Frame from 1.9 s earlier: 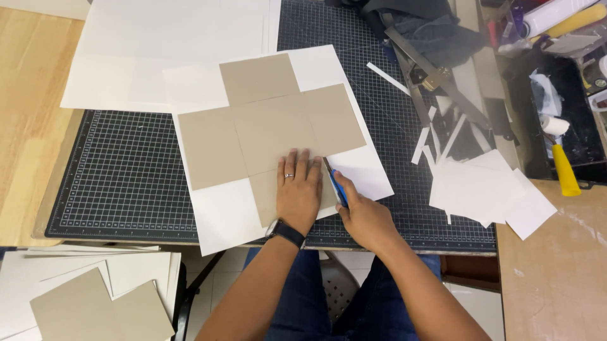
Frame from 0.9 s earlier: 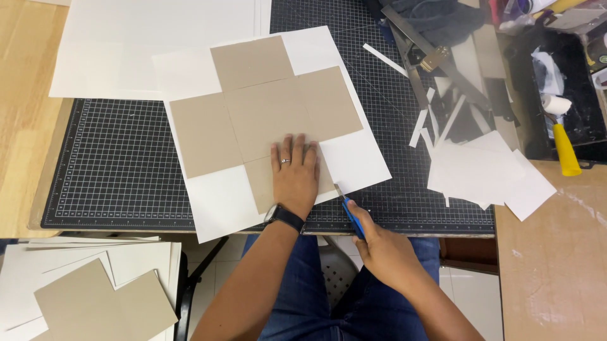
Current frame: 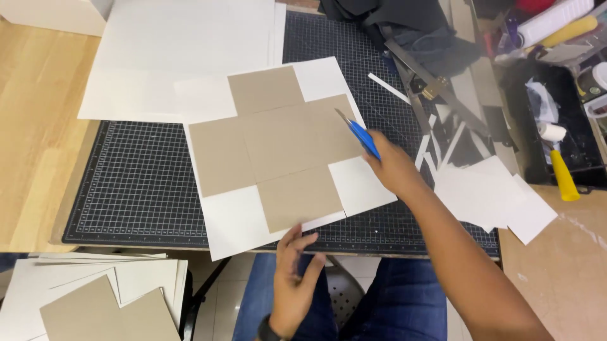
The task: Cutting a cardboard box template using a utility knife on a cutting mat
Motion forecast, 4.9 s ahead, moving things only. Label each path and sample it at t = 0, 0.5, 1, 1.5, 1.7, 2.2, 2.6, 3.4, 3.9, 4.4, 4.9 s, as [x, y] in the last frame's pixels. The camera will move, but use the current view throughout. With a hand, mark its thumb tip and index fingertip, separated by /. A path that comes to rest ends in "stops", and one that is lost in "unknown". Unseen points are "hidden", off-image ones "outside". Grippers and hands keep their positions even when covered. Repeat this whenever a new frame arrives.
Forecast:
blue utility knife: [363, 138] [332, 95] [364, 181] [353, 205] [353, 205] [350, 206] [346, 204] [363, 253] [382, 266] [343, 238] [338, 229]
cross-shaped cardboard template on white sheet: [280, 144] [285, 146] [289, 154] [281, 154] stops
left hand: [320, 257]/[317, 238] [277, 249]/[274, 231] [232, 160]/[225, 151] [326, 189]/[319, 169] [326, 189]/[319, 170] [326, 189]/[318, 170] [326, 189]/[318, 170] [325, 187]/[317, 169] [309, 188]/[313, 175] [218, 180]/[211, 164] [225, 234]/[209, 219]
right hand: [364, 154]/[366, 133] [340, 111]/[339, 97] [357, 202]/[362, 182] [354, 223]/[352, 192] [352, 223]/[350, 193] [349, 225]/[346, 194] [349, 223]/[344, 198] [364, 275]/[361, 236] [382, 288]/[375, 246] [333, 249]/[352, 214] [326, 242]/[343, 206]

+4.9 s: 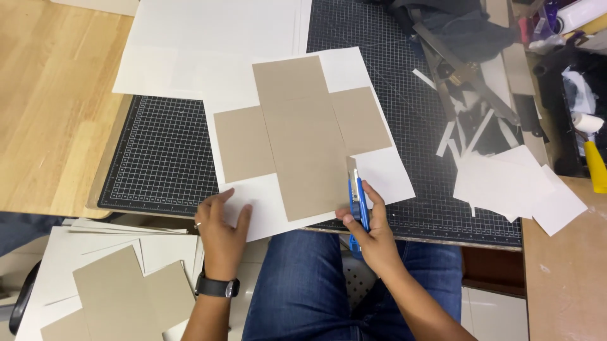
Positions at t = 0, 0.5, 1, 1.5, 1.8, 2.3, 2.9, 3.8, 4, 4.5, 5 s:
blue utility knife: [358, 206] [388, 174] [337, 193] [330, 188] [322, 176] [338, 194] [357, 216] [384, 234] [383, 237] [540, 216] [472, 207]
cross-shaped cardboard template on white sheet: [303, 136] [303, 125] [311, 116] [311, 116] [311, 116] [311, 116] [311, 116] [311, 116] [311, 116] [315, 110] [308, 116]
white paper square offcut: hidden hidden hidden hidden hidden hidden hidden [307, 202] [333, 234] [474, 190] [503, 183]
left hand: [248, 206]/[233, 191] [343, 225]/[335, 202] [305, 178]/[297, 158] [306, 178]/[297, 157] [307, 178]/[297, 158] [305, 178]/[296, 159] [305, 178]/[296, 159] [293, 230]/[304, 224] [323, 264]/[332, 256] [371, 214]/[378, 206] [268, 116]/[253, 101]
right hand: [346, 218]/[364, 184] [376, 184]/[398, 153] [331, 204]/[330, 174] [328, 199]/[326, 172] [332, 197]/[325, 173] [346, 212]/[339, 187] [364, 236]/[356, 206] [371, 249]/[388, 212] [381, 238]/[394, 215] [503, 211]/[567, 210] [455, 213]/[489, 193]

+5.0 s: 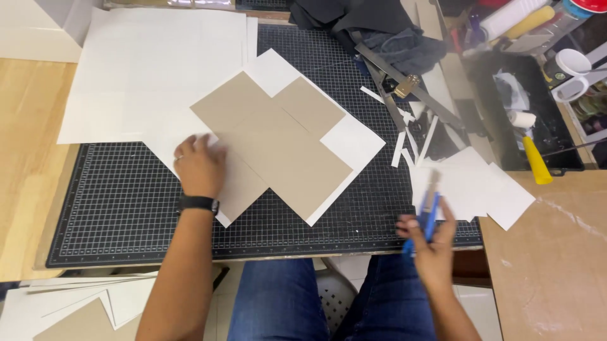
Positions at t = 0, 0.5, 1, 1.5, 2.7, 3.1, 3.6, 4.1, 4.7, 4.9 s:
blue utility knife: [426, 216] [383, 173] [367, 158] [364, 158] [369, 194] [376, 224] [398, 237] [428, 215] [352, 232] [329, 218]
cross-shaped cardboard template on white sheet: [269, 141] [275, 172] [273, 174] [273, 175] [273, 175] [273, 175] [273, 175] [274, 174] [312, 141] [308, 143]
left hand: [224, 149]/[206, 136] [263, 251]/[248, 229] [347, 169]/[346, 149] [345, 157]/[345, 140] [346, 158]/[345, 142] [346, 157]/[344, 139] [342, 157]/[346, 145] [276, 254]/[275, 232] [311, 207]/[321, 192] [299, 198]/[297, 183]
right hand: [411, 224]/[440, 200] [372, 175]/[398, 155] [359, 169]/[366, 146] [359, 168]/[364, 145] [367, 212]/[368, 190] [372, 241]/[375, 212] [391, 250]/[394, 219] [418, 223]/[430, 200] [348, 246]/[347, 214] [333, 236]/[329, 207]

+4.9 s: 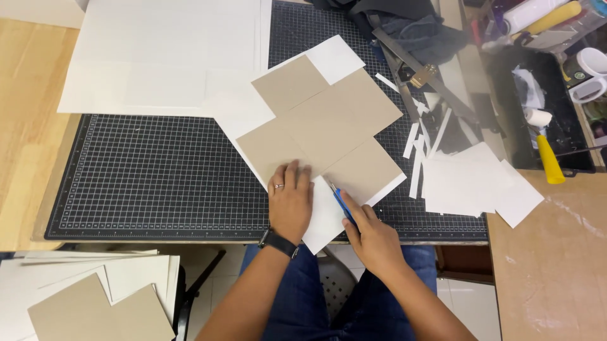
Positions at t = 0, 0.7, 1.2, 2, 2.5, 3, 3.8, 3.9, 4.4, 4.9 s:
blue utility knife: [342, 205] [335, 193] [338, 193] [362, 222] [376, 240] [402, 193] [391, 137] [389, 137] [367, 209] [361, 210]
cross-shaped cardboard template on white sheet: [322, 127] [325, 126] [325, 126] [325, 126] [325, 126] [328, 127] [310, 143] stops
left hand: [311, 183]/[310, 168] [314, 184]/[310, 169] [312, 182]/[309, 169] [310, 182]/[309, 167] [310, 182]/[310, 168] [288, 162]/[274, 143] [304, 242]/[288, 210] [305, 239]/[292, 211] [350, 212]/[346, 186] [348, 207]/[345, 186]
right hand: [345, 223]/[343, 194] [344, 219]/[340, 192] [353, 220]/[343, 194] [377, 255]/[368, 224] [391, 273]/[382, 240] [399, 189]/[418, 173] [389, 135]/[401, 115] [383, 137]/[396, 118] [364, 224]/[369, 194] [359, 224]/[364, 196]

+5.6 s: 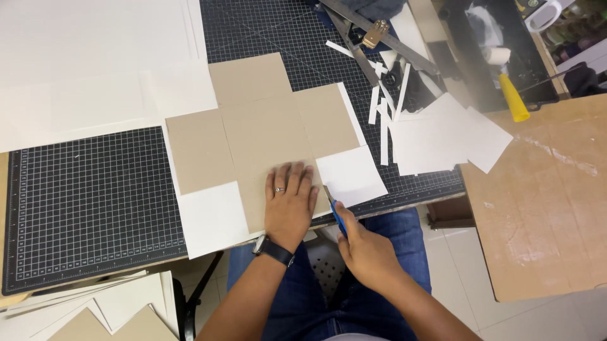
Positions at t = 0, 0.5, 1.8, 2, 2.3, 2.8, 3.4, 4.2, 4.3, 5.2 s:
blue utility knife: [339, 218] [347, 247] [367, 111] [357, 101] [356, 102] [355, 107] [371, 144] [395, 154] [390, 136] [359, 190]
cross-shaped cardboard template on white sheet: [266, 134] [266, 134] [266, 134] [266, 134] [266, 134] [266, 134] [266, 134] [266, 134] [267, 134] [287, 114]
left hand: [317, 188]/[310, 169] [316, 185]/[309, 167] [338, 112]/[334, 98] [338, 112]/[334, 101] [337, 112]/[332, 101] [338, 112]/[333, 101] [338, 111]/[331, 100] [335, 108]/[337, 100] [330, 108]/[339, 96] [319, 189]/[323, 174]
right hand: [340, 236]/[338, 205] [351, 270]/[349, 234] [363, 124]/[365, 96] [356, 113]/[354, 90] [355, 114]/[352, 93] [359, 121]/[354, 102] [374, 161]/[367, 140] [395, 169]/[390, 141] [388, 150]/[387, 125] [353, 206]/[359, 172]

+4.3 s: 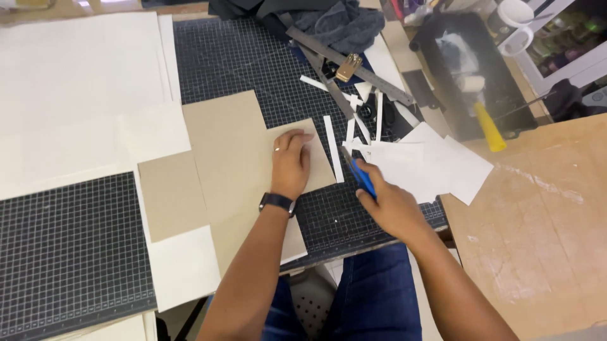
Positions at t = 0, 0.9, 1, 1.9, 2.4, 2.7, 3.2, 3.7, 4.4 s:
blue utility knife: [362, 177] [331, 235] [313, 244] [277, 236] [273, 222] [279, 229] [301, 245] [316, 263] [351, 221]
cross-shaped cardboard template on white sheet: [239, 177] [254, 160] [256, 159] [260, 151] [260, 151] [260, 151] [260, 151] [260, 151] [263, 161]
left hand: [303, 147]/[311, 136] [290, 235]/[293, 220] [269, 220]/[277, 210] [247, 208]/[240, 193] [249, 208]/[240, 193] [248, 207]/[240, 193] [246, 207]/[236, 194] [247, 208]/[237, 195] [219, 184]/[201, 170]
right hand: [360, 192]/[359, 165] [325, 252]/[331, 215] [308, 261]/[310, 225] [280, 253]/[273, 221] [286, 246]/[278, 219] [294, 257]/[284, 230] [318, 277]/[305, 245] [333, 297]/[320, 262] [349, 222]/[365, 198]

